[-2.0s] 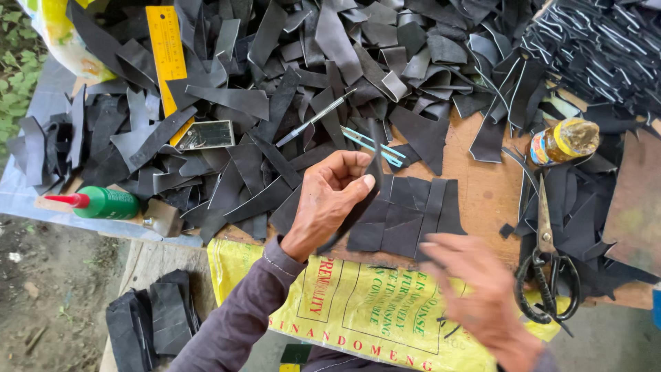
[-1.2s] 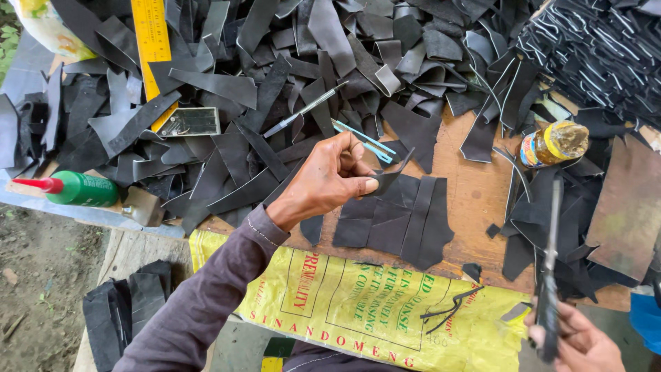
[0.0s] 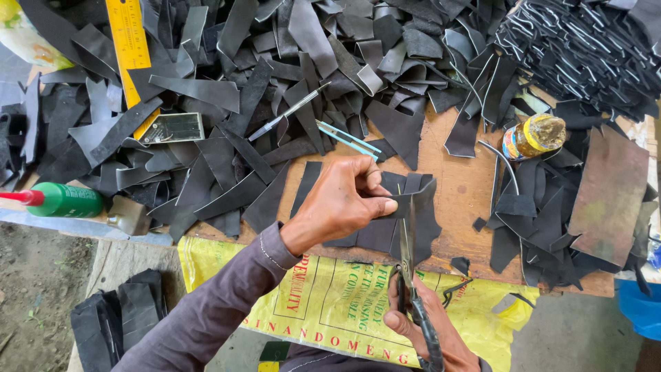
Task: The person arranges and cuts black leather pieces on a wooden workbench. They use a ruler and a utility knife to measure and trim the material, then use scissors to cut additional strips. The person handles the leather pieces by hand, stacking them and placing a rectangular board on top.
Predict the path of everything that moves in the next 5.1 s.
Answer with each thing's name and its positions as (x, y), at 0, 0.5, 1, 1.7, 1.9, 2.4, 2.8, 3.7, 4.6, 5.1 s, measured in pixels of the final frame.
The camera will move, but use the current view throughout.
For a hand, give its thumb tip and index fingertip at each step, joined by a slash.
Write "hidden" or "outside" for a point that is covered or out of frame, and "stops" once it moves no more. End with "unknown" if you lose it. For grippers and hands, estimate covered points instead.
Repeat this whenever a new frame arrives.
black-handled scissors: (407, 274) (427, 266) (481, 257) (508, 228) (507, 222) stops
long black leather strip: (398, 203) (423, 199) (457, 194) (354, 233) (370, 265) (355, 303) (375, 315) (363, 346) (375, 308) (376, 313)
small black leather offcut: hidden (444, 189) (435, 179) (424, 165) stops
left hand: (390, 206)/(368, 194) (422, 201)/(398, 194) (457, 192)/(439, 185) (371, 198)/(375, 165) (390, 230)/(394, 200) (375, 272)/(377, 270) (378, 298)/(378, 297) (378, 311)/(376, 304) (375, 318)/(373, 305) (373, 320)/(374, 311)
right hand: (382, 317)/(393, 302) (398, 290)/(413, 295) (446, 271)/(448, 283) (501, 264)/(511, 242) (468, 250)/(458, 237) (401, 281)/(390, 273) (398, 305)/(392, 301) (392, 302)/(385, 298) (388, 306)/(384, 288) (397, 309)/(384, 300)

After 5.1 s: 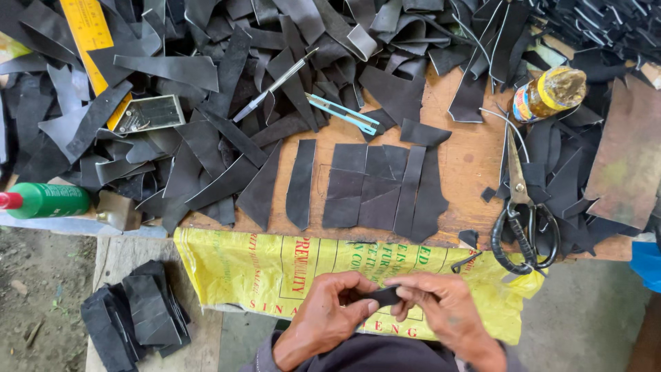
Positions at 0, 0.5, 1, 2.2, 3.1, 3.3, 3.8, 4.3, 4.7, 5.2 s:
long black leather strip: (380, 298) (364, 333) (375, 289) (378, 270) (378, 170) (380, 167) (380, 155) (383, 155) (382, 158) (334, 188)
left hand: (378, 306)/(378, 296) (387, 304)/(379, 298) (377, 298)/(378, 273) (364, 274)/(375, 260) (377, 183)/(368, 150) (374, 175)/(368, 147) (377, 163)/(370, 151) (369, 163)/(370, 149) (369, 162)/(368, 152) (339, 197)/(315, 184)
right hand: (402, 291)/(388, 283) (395, 292)/(388, 285) (394, 278)/(384, 272) (399, 277)/(394, 262) (402, 210)/(406, 180) (404, 206)/(407, 182) (405, 209)/(410, 179) (396, 226)/(405, 182) (396, 225)/(395, 184) (384, 215)/(388, 179)

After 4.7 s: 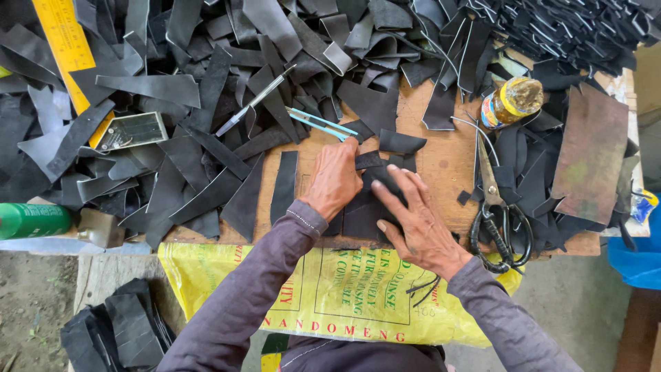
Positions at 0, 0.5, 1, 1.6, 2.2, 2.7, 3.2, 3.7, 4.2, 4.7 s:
long black leather strip: (367, 161) (321, 191) (320, 191) (288, 181) (278, 187) (268, 193) (291, 190) (298, 200) (291, 189) (292, 191)
curved black leather strip: (284, 186) (284, 186) (284, 186) (284, 186) (280, 197) (285, 195) (306, 199) (314, 197) stops
left hand: (355, 166)/(353, 156) (327, 199)/(303, 188) (321, 197)/(310, 188) (305, 193)/(284, 171) (294, 171)/(298, 155) (268, 166)/(260, 170) (300, 196)/(302, 175) (301, 194)/(310, 158) (294, 192)/(282, 164) (290, 212)/(285, 188)
right hand: (382, 225)/(379, 185) (370, 215)/(373, 181) (363, 219)/(357, 175) (365, 217)/(343, 183) (351, 222)/(343, 186) (335, 221)/(341, 185) (336, 222)/(326, 179) (337, 223)/(327, 180) (316, 222)/(314, 187) (314, 225)/(307, 177)

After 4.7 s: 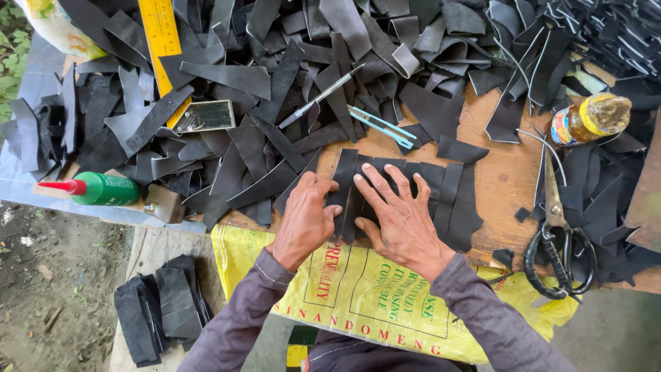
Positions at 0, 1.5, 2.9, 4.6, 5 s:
brown rectangular board: (647, 191) (647, 191) (647, 191) (650, 219) (432, 239)
long black leather strip: (340, 189) (339, 190) (369, 181) stops
left hand: (337, 209)/(335, 185) (329, 222)/(337, 189) (443, 237)/(459, 193) (342, 198)/(341, 170) (355, 231)/(349, 209)
right hand: (359, 225)/(359, 177) (354, 229)/(359, 176) (485, 232)/(488, 203) (642, 251)/(656, 239) (493, 232)/(488, 213)

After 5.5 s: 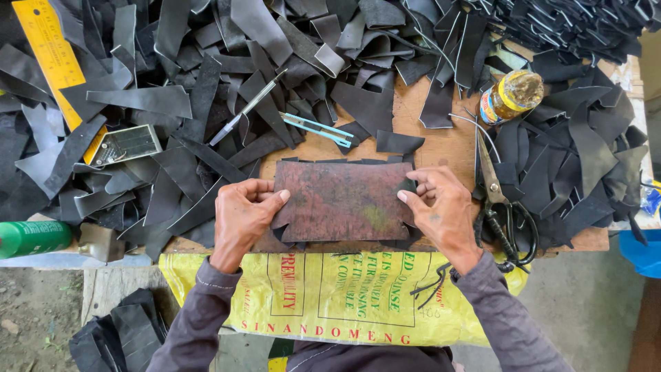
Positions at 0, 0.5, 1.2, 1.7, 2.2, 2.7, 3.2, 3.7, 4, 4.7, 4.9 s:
left hand: (285, 193)/(279, 188) (287, 193)/(275, 197) (290, 191)/(274, 197) (292, 192)/(277, 198) (288, 191)/(272, 197) (268, 221)/(259, 216) (272, 230)/(266, 229) (272, 232)/(266, 231) (272, 234)/(268, 229) stops
right hand: (403, 195)/(410, 177) (404, 203)/(407, 182) (409, 203)/(406, 181) (389, 217)/(393, 186) (333, 215)/(326, 177) (300, 213)/(293, 168) (292, 215)/(287, 171) (294, 217)/(286, 172) (293, 224)/(286, 169) (295, 217)/(287, 175) (297, 216)/(292, 179)

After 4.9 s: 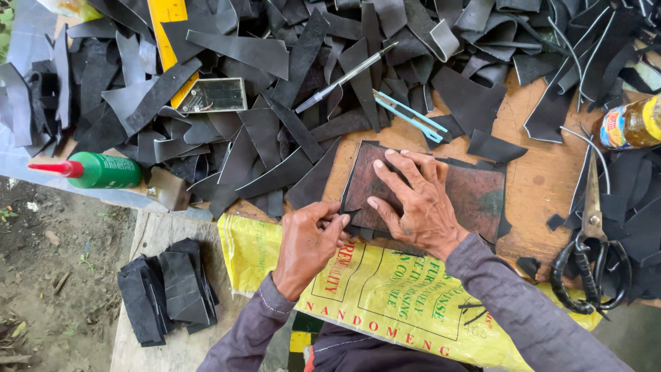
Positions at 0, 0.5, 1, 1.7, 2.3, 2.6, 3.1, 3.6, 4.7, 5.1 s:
left hand: (345, 216)/(342, 208) (344, 221)/(341, 202) (347, 221)/(344, 199) (350, 207)/(348, 194) (357, 215)/(373, 175) (359, 224)/(372, 180) (360, 225)/(370, 180) (358, 215)/(369, 179) (412, 236)/(443, 207) (424, 240)/(454, 212)
right hand: (372, 202)/(377, 164) (370, 215)/(372, 168) (366, 216)/(371, 164) (373, 213)/(370, 164) (375, 233)/(384, 171) (385, 248)/(382, 204) (381, 236)/(386, 199) (386, 224)/(388, 185) (460, 189)/(459, 174) (453, 257)/(460, 243)

